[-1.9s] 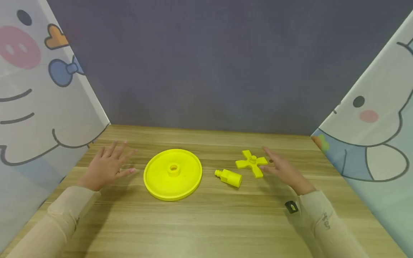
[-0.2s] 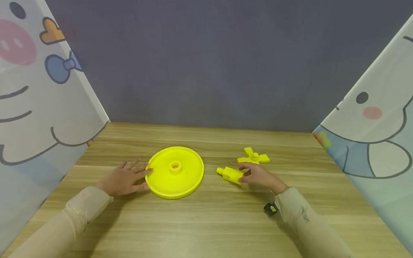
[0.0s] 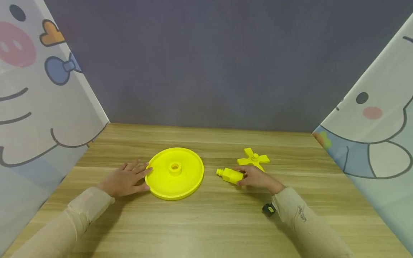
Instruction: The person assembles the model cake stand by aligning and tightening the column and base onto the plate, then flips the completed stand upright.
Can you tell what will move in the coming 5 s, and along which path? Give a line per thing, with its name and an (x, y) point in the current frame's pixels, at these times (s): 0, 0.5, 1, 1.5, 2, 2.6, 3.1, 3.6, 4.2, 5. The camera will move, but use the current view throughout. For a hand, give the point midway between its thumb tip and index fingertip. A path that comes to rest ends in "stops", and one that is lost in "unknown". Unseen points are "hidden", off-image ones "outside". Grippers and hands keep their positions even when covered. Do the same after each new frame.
yellow threaded column: (230, 176) (230, 175) (230, 174) (228, 171) (222, 165) (209, 164) (199, 160) (193, 159) (188, 158) (184, 158)
right hand: (235, 178) (234, 179) (233, 177) (233, 172) (227, 166) (214, 164) (204, 161) (197, 159) (190, 159) (182, 157)

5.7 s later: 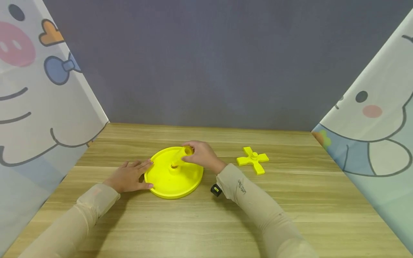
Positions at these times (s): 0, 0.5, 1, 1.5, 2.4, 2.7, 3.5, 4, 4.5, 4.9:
yellow threaded column: (182, 156) (180, 157) (177, 158) (176, 158) (174, 158) stops
right hand: (179, 154) (174, 155) (170, 155) (169, 151) (167, 153) stops

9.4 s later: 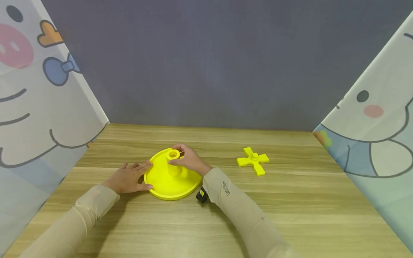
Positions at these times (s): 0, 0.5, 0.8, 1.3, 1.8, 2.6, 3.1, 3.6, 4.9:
yellow cross-shaped base: (254, 159) (254, 159) (254, 159) (254, 159) (254, 159) (254, 159) (254, 159) (254, 160) (240, 158)
right hand: (166, 157) (167, 158) (166, 157) (165, 158) (166, 159) (240, 151) (261, 160) (261, 169) (249, 167)

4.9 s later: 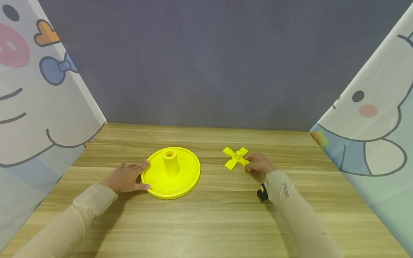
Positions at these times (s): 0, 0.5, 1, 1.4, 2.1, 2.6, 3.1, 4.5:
yellow cross-shaped base: (237, 158) (234, 159) (232, 158) (232, 158) (226, 153) (214, 148) (201, 145) (176, 145)
right hand: (247, 167) (243, 165) (242, 161) (245, 160) (241, 156) (229, 151) (213, 148) (187, 148)

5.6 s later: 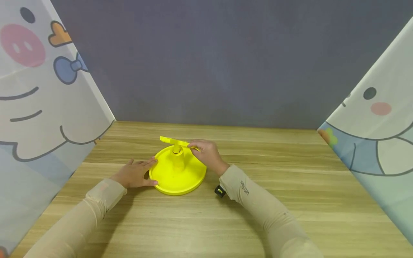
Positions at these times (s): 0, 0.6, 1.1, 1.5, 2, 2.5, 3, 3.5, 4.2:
right hand: (187, 149) (186, 149) (186, 150) (185, 151) (186, 155) (184, 158) (181, 160) (174, 162) (181, 146)

